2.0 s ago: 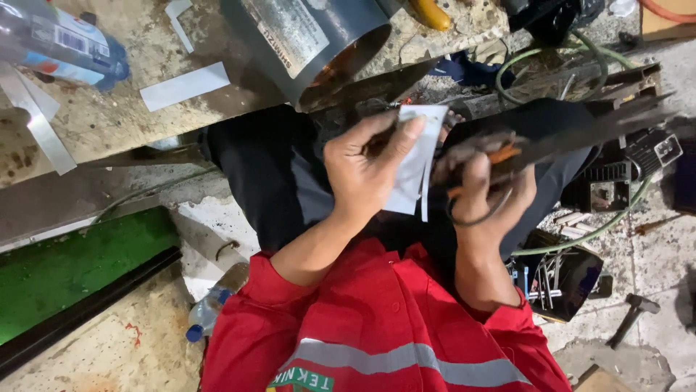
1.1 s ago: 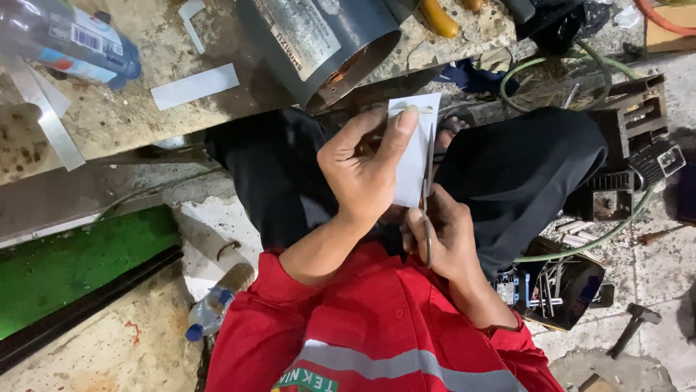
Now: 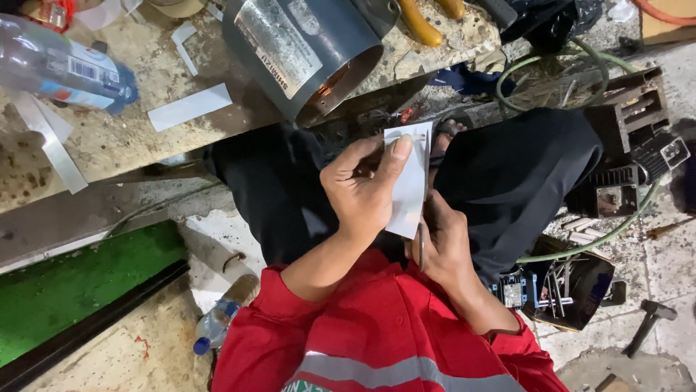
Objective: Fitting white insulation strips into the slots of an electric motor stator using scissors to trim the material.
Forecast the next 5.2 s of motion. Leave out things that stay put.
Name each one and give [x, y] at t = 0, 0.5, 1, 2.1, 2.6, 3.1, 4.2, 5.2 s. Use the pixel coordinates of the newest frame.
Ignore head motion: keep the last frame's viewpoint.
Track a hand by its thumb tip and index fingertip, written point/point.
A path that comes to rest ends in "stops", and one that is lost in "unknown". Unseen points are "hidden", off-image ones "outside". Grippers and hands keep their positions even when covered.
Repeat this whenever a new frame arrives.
scissors with orange handle: [424, 207] [438, 171] [469, 177] [286, 169] [282, 141] [273, 132] [263, 132] [257, 129]
white insulation sheet: [408, 181] [415, 189] [397, 187] [161, 108] [153, 126] [166, 110] [155, 116] [141, 113]
small white insulation strip: [408, 130] [417, 140] [292, 119] hidden hidden hidden hidden hidden
left hand: [407, 144]/[392, 142] [418, 151]/[403, 149] [284, 125]/[287, 111] [177, 100]/[172, 105] [167, 103]/[172, 98] [186, 83]/[176, 72] [175, 89]/[160, 72] [142, 91]/[152, 71]
right hand: [412, 208]/[401, 209] [421, 199]/[415, 199] [407, 185]/[427, 183] [284, 193]/[290, 187] [278, 164]/[290, 178] [269, 158]/[283, 158] [263, 158]/[283, 178] [265, 158]/[286, 174]

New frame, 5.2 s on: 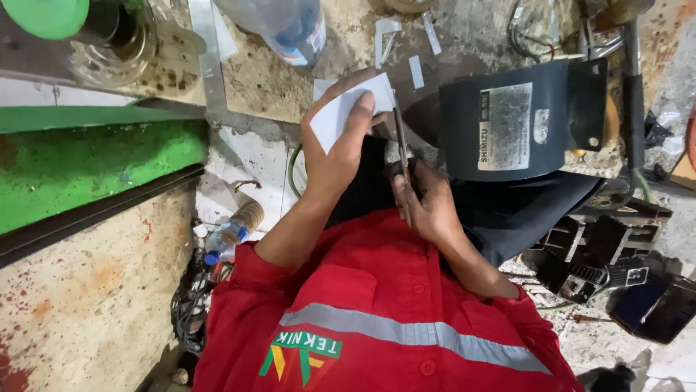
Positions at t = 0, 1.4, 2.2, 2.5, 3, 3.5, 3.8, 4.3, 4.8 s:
white insulation sheet: [348, 110] [362, 115] [354, 113] [364, 111] [364, 113] [364, 119] [355, 114] [368, 111] [367, 112]
left hand: [369, 100]/[374, 76] [386, 111]/[377, 90] [379, 108]/[377, 88] [384, 107]/[383, 90] [384, 109]/[381, 93] [388, 113]/[380, 95] [371, 109]/[370, 92] [388, 106]/[378, 88] [388, 108]/[378, 92]

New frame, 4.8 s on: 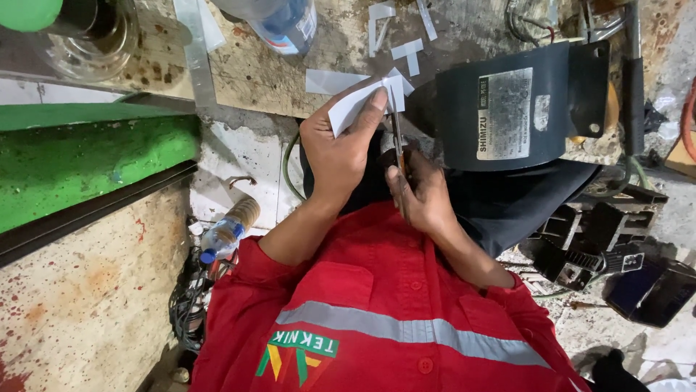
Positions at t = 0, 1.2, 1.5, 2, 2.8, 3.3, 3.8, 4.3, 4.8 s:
white insulation sheet: [363, 101] [350, 94] [362, 97] [361, 97] [353, 94] [360, 94] [361, 94] [368, 98] [363, 84]
left hand: [385, 97]/[374, 80] [368, 92]/[361, 74] [380, 94]/[368, 78] [378, 94]/[367, 82] [361, 93]/[360, 81] [368, 99]/[360, 85] [369, 97]/[360, 85] [382, 98]/[372, 86] [362, 89]/[361, 77]
right hand: [393, 162]/[392, 182] [387, 165]/[390, 179] [389, 159]/[389, 173] [390, 159]/[391, 169] [387, 160]/[391, 177] [386, 164]/[386, 175] [390, 162]/[385, 163] [388, 152]/[385, 168] [389, 164]/[387, 178]

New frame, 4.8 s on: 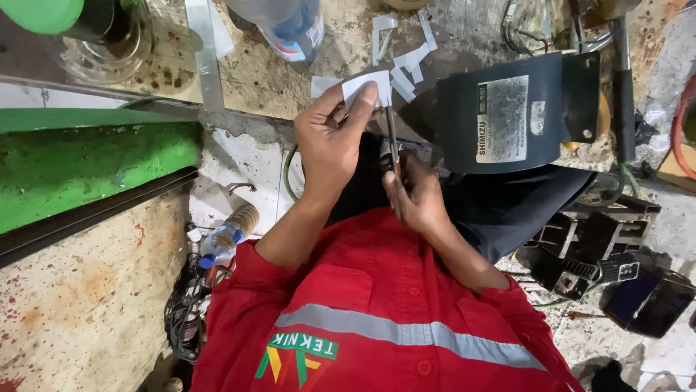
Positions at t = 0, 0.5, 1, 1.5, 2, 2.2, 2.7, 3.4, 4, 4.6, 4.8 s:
white insulation sheet: [367, 88] [379, 95] [379, 96] [380, 99] [356, 85] [368, 83] [379, 93] [381, 98] [373, 85] [386, 91] [384, 90]
left hand: [366, 93]/[364, 82] [387, 99]/[375, 87] [386, 98]/[374, 87] [389, 100]/[377, 92] [361, 92]/[364, 78] [363, 91]/[365, 73] [379, 103]/[369, 92] [380, 103]/[369, 94] [367, 92]/[361, 79] [380, 97]/[372, 85] [380, 97]/[372, 86]
right hand: [390, 168]/[388, 181] [392, 166]/[388, 163] [390, 163]/[389, 167] [391, 158]/[393, 173] [388, 162]/[389, 177] [387, 166]/[391, 175] [389, 162]/[386, 168] [386, 158]/[385, 171] [388, 165]/[388, 175] [389, 163]/[385, 168] [386, 164]/[383, 172]

